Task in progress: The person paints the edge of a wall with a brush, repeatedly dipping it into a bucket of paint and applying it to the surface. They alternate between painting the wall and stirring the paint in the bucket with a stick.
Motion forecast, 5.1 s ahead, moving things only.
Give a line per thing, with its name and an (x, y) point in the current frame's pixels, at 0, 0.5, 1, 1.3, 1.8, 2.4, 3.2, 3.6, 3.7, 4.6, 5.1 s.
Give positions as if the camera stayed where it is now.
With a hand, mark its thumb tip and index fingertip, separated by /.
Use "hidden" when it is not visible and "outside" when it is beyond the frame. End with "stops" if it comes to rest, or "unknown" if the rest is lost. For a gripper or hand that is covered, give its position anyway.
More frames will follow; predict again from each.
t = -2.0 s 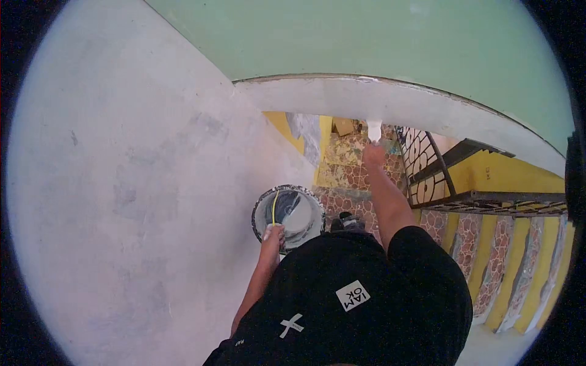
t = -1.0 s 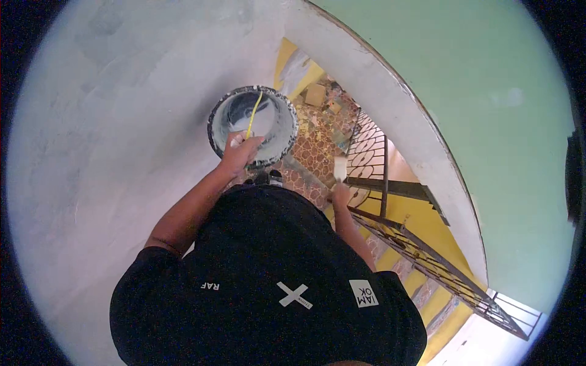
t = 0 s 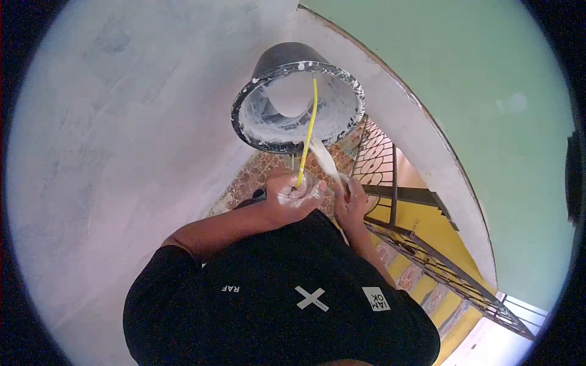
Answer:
black paint bucket with yellow handle: (297, 99) (288, 100) (286, 98) (293, 103) (306, 124) (303, 134) (279, 152) (283, 150) (288, 150) (283, 150) (280, 149)
white paintbrush: (328, 167) (301, 141) (292, 141) (296, 144) (303, 153) (313, 162) (297, 169) (305, 161) (310, 156) (363, 93) (375, 84)
left hand: (322, 183)/(298, 197) (327, 195)/(305, 207) (323, 200)/(304, 210) (316, 201)/(297, 212) (309, 196)/(292, 206) (305, 157)/(294, 168) (267, 135)/(258, 146) (260, 138)/(266, 150) (259, 137)/(272, 152) (263, 141)/(274, 147) (262, 145)/(272, 151)
right hand: (341, 185)/(342, 175) (307, 174)/(310, 160) (295, 169)/(302, 156) (292, 177)/(298, 175) (299, 175)/(305, 169) (316, 176)/(321, 171) (306, 182)/(302, 181) (314, 173)/(309, 170) (318, 170)/(313, 167) (353, 105)/(353, 102) (360, 93)/(363, 97)

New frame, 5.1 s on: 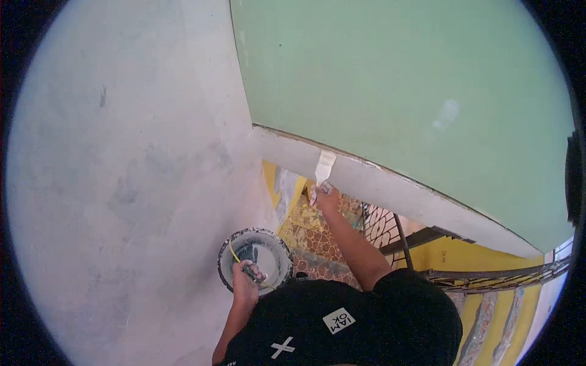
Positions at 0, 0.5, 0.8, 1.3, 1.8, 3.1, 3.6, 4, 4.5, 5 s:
white paintbrush: (323, 172) (325, 174) (327, 169) (333, 171) (335, 177) (321, 200) (321, 175) (316, 195) (327, 166) (306, 185)
left hand: (240, 261)/(250, 264) (244, 261)/(252, 264) (244, 262)/(252, 265) (244, 262)/(252, 266) (245, 265)/(250, 270) (245, 268)/(249, 270) (252, 266)/(254, 268) (249, 269)/(251, 271) stops
right hand: (314, 187)/(317, 189) (316, 187)/(318, 187) (320, 186)/(320, 184) (325, 187)/(326, 184) (327, 192)/(329, 189) (313, 207)/(313, 205) (315, 185)/(319, 182) (311, 199)/(311, 200) (324, 169)/(323, 171) (303, 195)/(299, 197)

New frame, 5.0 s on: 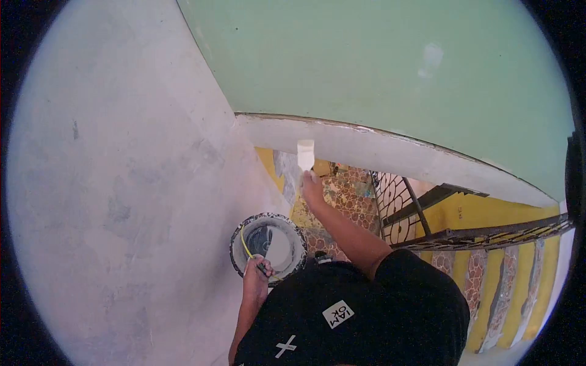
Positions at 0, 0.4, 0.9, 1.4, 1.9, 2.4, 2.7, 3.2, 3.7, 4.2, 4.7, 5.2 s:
black paint bucket with yellow handle: (268, 248) (271, 246) (272, 248) (268, 253) (246, 253) (235, 260) (236, 260) (236, 258) (249, 254) (260, 252) stops
white paintbrush: (306, 160) (325, 159) (330, 147) (330, 185) (287, 223) (267, 231) (265, 232) (258, 257) (288, 237) (341, 175) (339, 157) (338, 153)
left hand: (260, 258)/(261, 260) (262, 255)/(263, 256) (262, 257)/(265, 258) (259, 266)/(260, 265) (265, 266)/(265, 265) (260, 275)/(259, 271) (266, 278)/(262, 271) (274, 275)/(269, 266) (257, 265)/(255, 262) (262, 258)/(259, 257) stops
right hand: (305, 170)/(302, 173) (323, 165)/(324, 166) (326, 155)/(324, 157) (319, 188)/(324, 189) (297, 230)/(298, 232) (270, 242)/(271, 236) (271, 247)/(273, 243) (264, 254)/(263, 250) (299, 244)/(293, 241) (339, 187)/(338, 183) (336, 167)/(335, 166) (336, 165)/(335, 164)

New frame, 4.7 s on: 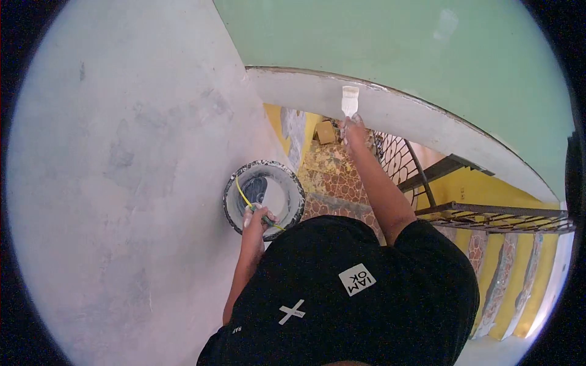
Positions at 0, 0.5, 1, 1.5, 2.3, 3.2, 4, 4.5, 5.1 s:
black paint bucket with yellow handle: (264, 199) (264, 198) (264, 199) (263, 198) (266, 199) (266, 198) (245, 202) (242, 215) (234, 217)
white paintbrush: (350, 106) (349, 102) (348, 127) (353, 100) (365, 118) (374, 220) (272, 196) (257, 200) (274, 214)
left hand: (264, 208)/(262, 208) (265, 206)/(262, 206) (261, 207)/(261, 208) (257, 208)/(257, 209) (259, 205)/(260, 206) (257, 204)/(257, 206) (240, 207)/(256, 216) (258, 236)/(255, 222) (268, 244)/(258, 232)
right hand: (346, 116)/(346, 116) (347, 113)/(346, 113) (343, 132)/(341, 135) (348, 112)/(347, 113) (362, 127)/(362, 127) (368, 217)/(367, 216) (289, 196)/(288, 194) (272, 206)/(264, 197) (280, 213)/(284, 210)

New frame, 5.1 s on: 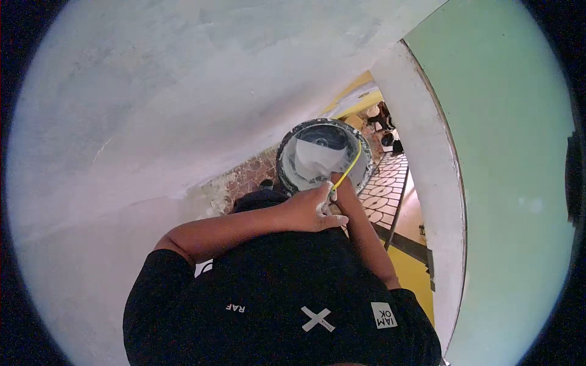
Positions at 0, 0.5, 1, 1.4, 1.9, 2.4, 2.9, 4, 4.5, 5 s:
black paint bucket with yellow handle: (325, 161) (316, 159) (316, 159) (333, 155) (343, 164) (340, 162) (339, 163) (347, 166) (344, 162) (346, 159)
white paintbrush: (320, 174) (307, 173) (311, 163) (342, 170) (416, 151) (430, 132) (397, 143) (420, 135) (421, 137) (425, 128)
left hand: (344, 223)/(330, 196) (346, 228)/(329, 200) (351, 229)/(338, 198) (339, 178)/(335, 172) (346, 168)/(342, 169) (339, 174)/(334, 173) (337, 173)/(331, 174) (348, 174)/(342, 172) (341, 176)/(335, 172) (340, 163)/(335, 168)
right hand: (328, 179)/(330, 179) (319, 185)/(323, 179) (325, 169)/(324, 168) (349, 186)/(347, 185) (406, 161)/(405, 161) (419, 135)/(417, 135) (389, 142)/(388, 143) (413, 134)/(412, 132) (413, 138)/(411, 137) (415, 130)/(411, 129)

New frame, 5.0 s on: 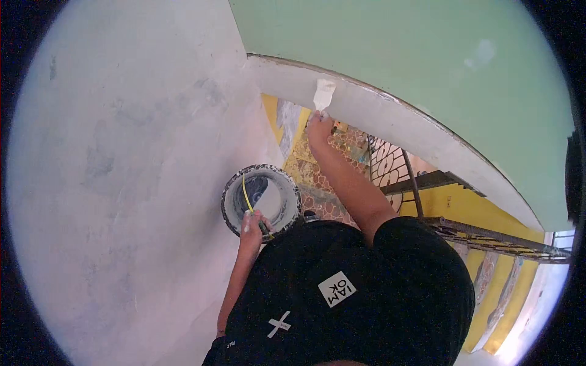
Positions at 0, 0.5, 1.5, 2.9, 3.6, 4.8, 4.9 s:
black paint bucket with yellow handle: (262, 202) (261, 201) (258, 204) (266, 203) (252, 221) (257, 211) (258, 209)
white paintbrush: (322, 99) (316, 124) (313, 87) (343, 128) (390, 162) (392, 148) (379, 140)
left hand: (258, 211)/(261, 215) (254, 211)/(258, 217) (257, 215)/(255, 216) (253, 214)/(255, 217) (233, 233)/(235, 236) (243, 224)/(245, 229) (243, 223)/(246, 228)
right hand: (315, 109)/(312, 112) (310, 132)/(312, 133) (307, 94)/(306, 99) (344, 140)/(350, 133) (387, 174)/(393, 169) (380, 151)/(381, 155) (365, 144)/(366, 149)

